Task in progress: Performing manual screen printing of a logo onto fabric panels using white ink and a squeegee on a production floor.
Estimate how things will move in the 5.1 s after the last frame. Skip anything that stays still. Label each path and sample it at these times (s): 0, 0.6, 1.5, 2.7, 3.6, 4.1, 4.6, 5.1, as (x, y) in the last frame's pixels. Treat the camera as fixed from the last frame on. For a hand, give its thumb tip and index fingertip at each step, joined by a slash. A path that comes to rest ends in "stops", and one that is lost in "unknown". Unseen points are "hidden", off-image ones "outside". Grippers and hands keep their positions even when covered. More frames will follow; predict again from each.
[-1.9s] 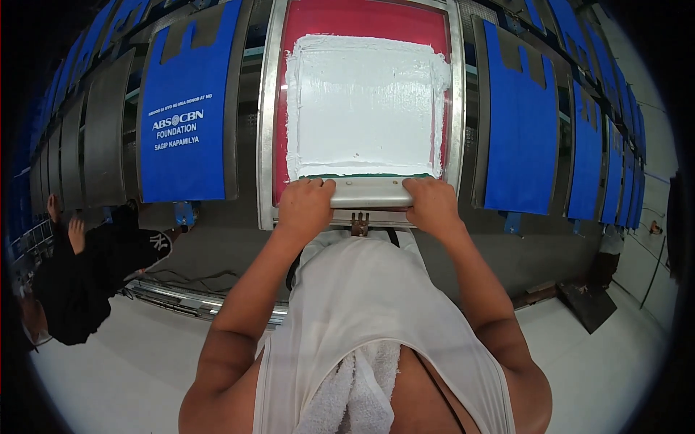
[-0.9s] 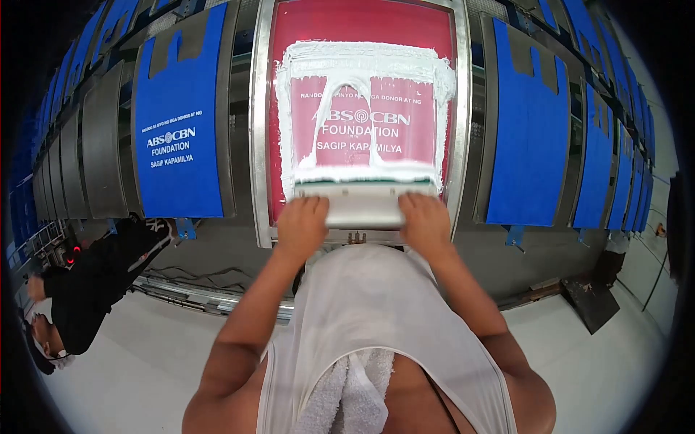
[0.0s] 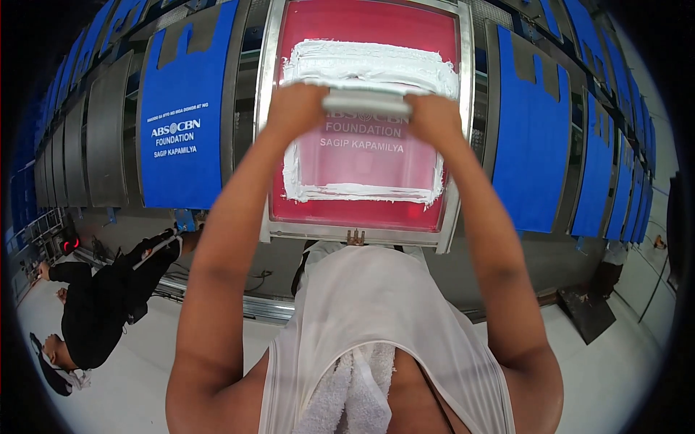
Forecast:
metal-handled squeegee: (366, 104) (356, 43) (355, 194) (535, 193) (532, 187) (550, 197) (540, 194) (529, 231)
red printing screen with aluminum frame: (366, 115) (359, 118) (363, 113) (528, 159) (528, 156) stops
left hand: (321, 113)/(321, 103) (350, 250)/(343, 254) (358, 242)/(351, 252) (462, 189)/(449, 175) (478, 186)/(459, 171) (529, 188)/(534, 182) (512, 196)/(521, 184) (504, 234)/(514, 220)
right hand: (416, 120)/(411, 109) (420, 56)/(407, 41) (408, 210)/(404, 186) (570, 216)/(571, 205) (566, 206)/(565, 194) (568, 209)/(565, 197) (560, 200)/(559, 192) (549, 235)/(549, 224)

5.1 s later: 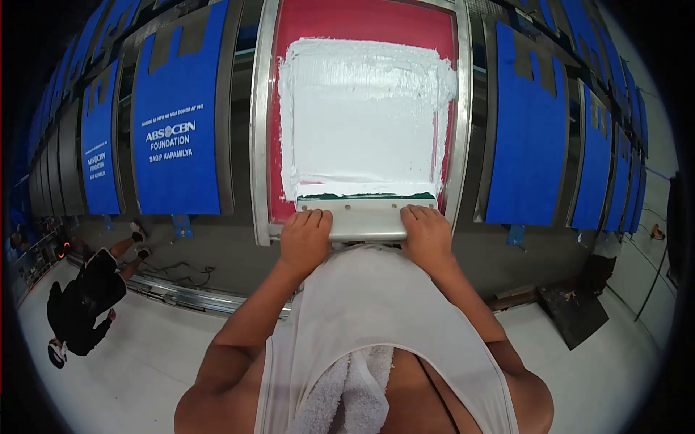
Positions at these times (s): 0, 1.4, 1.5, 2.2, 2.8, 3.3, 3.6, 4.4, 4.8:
metal-handled squeegee: (366, 219) (369, 202) (369, 172) (357, 33) (356, 99) (365, 198) (373, 164) (515, 180) (516, 169)
red printing screen with aluminum frame: (364, 114) (364, 114) (364, 114) (364, 114) (362, 117) (361, 115) (366, 118) (502, 140) (502, 137)
left hand: (320, 224)/(328, 206) (321, 202)/(326, 193) (320, 175)/(326, 164) (332, 211)/(322, 215) (363, 256)/(359, 270) (363, 246)/(355, 260) (276, 197)/(268, 199) (436, 177)/(422, 163) (443, 170)/(424, 160)
right hand: (416, 224)/(410, 208) (415, 210)/(411, 198) (417, 183)/(413, 171) (427, 39)/(412, 27) (403, 111)/(387, 89) (429, 214)/(429, 192) (441, 182)/(444, 165) (556, 202)/(556, 189) (555, 185)/(554, 173)

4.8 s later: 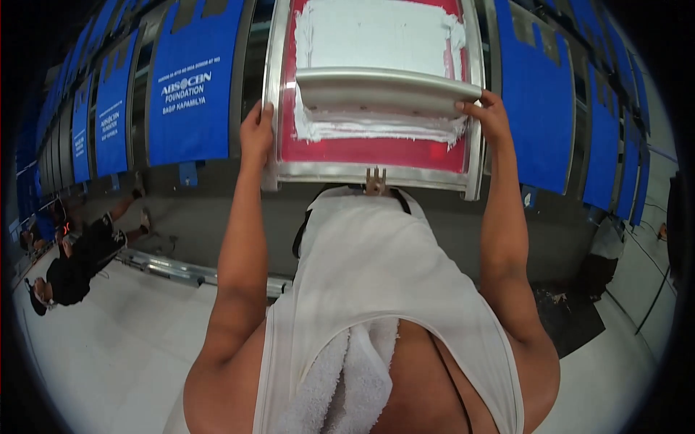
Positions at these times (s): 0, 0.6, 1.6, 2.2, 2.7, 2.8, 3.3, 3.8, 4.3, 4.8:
metal-handled squeegee: (387, 92) (386, 122) (382, 143) (382, 62) (382, 147) (380, 111) (382, 121) (382, 22) outside (369, 47)
left hand: (271, 105)/(265, 102) (299, 114)/(281, 96) (332, 151)/(335, 131) (334, 75)/(339, 63) (335, 146)/(344, 133) (335, 113)/(339, 105) (332, 120)/(335, 101) (346, 28)/(340, 17) (367, 185)/(354, 199) (381, 194)/(376, 211)
right hand: (459, 106)/(460, 94) (462, 136)/(463, 119) (440, 157)/(431, 140) (430, 80)/(423, 69) (426, 157)/(421, 142) (428, 126)/(422, 112) (436, 130)/(426, 109) (429, 34)/(420, 24) (426, 2)/outside (418, 58)/(401, 39)

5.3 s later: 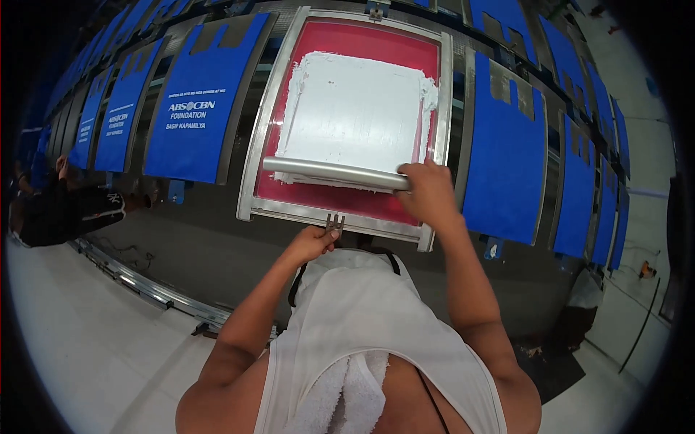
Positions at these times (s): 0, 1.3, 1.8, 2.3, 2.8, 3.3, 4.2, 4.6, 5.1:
metal-handled squeegee: (342, 175) (360, 89) (344, 192) (363, 80) (348, 162) (351, 155) (367, 40) (358, 42) (342, 190)
left hand: (338, 231)/(329, 249) (309, 96)/(314, 84) (291, 199)/(296, 183) (317, 87)/(316, 76) (297, 163)/(304, 149) (296, 151)/(301, 133) (305, 142)/(298, 141) (338, 240)/(332, 255) (338, 233)/(334, 251)
right hand: (404, 192)/(399, 173) (412, 111)/(406, 100) (404, 212)/(395, 196) (413, 100)/(408, 87) (407, 185)/(399, 165) (418, 172)/(409, 154) (425, 57)/(418, 46) (396, 54)/(386, 44) (379, 201)/(365, 182)

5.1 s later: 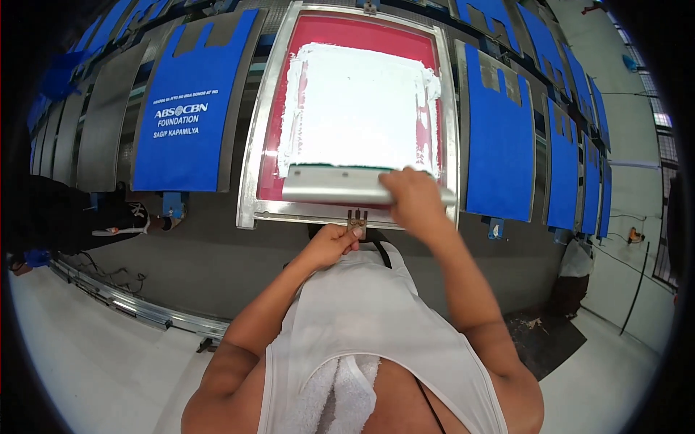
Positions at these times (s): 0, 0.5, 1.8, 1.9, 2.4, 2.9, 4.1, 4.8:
metal-handled squeegee: (364, 186) (368, 154) (505, 174) (503, 176) (501, 175) (518, 206) (516, 218) (513, 217)
red printing screen with aluminum frame: (358, 110) (357, 112) (491, 149) stops
left hand: (360, 230)/(356, 249) (334, 221)/(325, 230) (448, 172)/(432, 164) (448, 168)/(432, 162) (449, 170)/(426, 161) (501, 205)/(502, 197) (500, 219)/(506, 211) (491, 218)/(498, 208)
right hand: (401, 194)/(386, 176) (424, 167)/(426, 153) (540, 186)/(536, 176) (538, 186)/(535, 177) (537, 186)/(533, 178) (539, 216)/(536, 203) (531, 227)/(528, 215) (529, 225)/(526, 211)

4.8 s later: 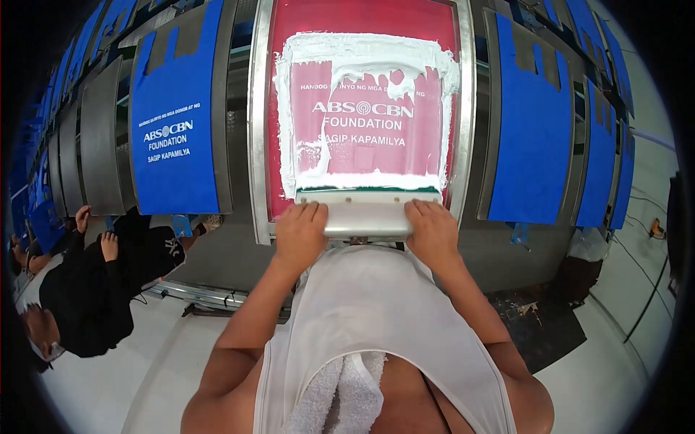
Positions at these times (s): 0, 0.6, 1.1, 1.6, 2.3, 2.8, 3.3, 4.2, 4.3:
metal-handled squeegee: (367, 214) (367, 169) (367, 73) (362, 23) (363, 194) (369, 178) (424, 176) (537, 175) (537, 176)
red printing screen with aluminum frame: (364, 111) (364, 111) (364, 111) (364, 111) (359, 104) (360, 104) (393, 112) (509, 129) (510, 133)
left hand: (315, 218)/(322, 205) (310, 171)/(309, 154) (321, 82)/(316, 70) (345, 230)/(331, 231) (363, 250)/(358, 266) (330, 235)/(323, 242) (278, 193)/(269, 179) (471, 177)/(456, 163) (476, 176)/(459, 162)
right hand: (418, 223)/(408, 202) (429, 178)/(417, 154) (424, 90)/(415, 74) (426, 39)/(413, 24) (402, 204)/(384, 182) (441, 190)/(447, 171) (494, 188)/(493, 170) (573, 191)/(572, 181) (572, 193)/(571, 182)

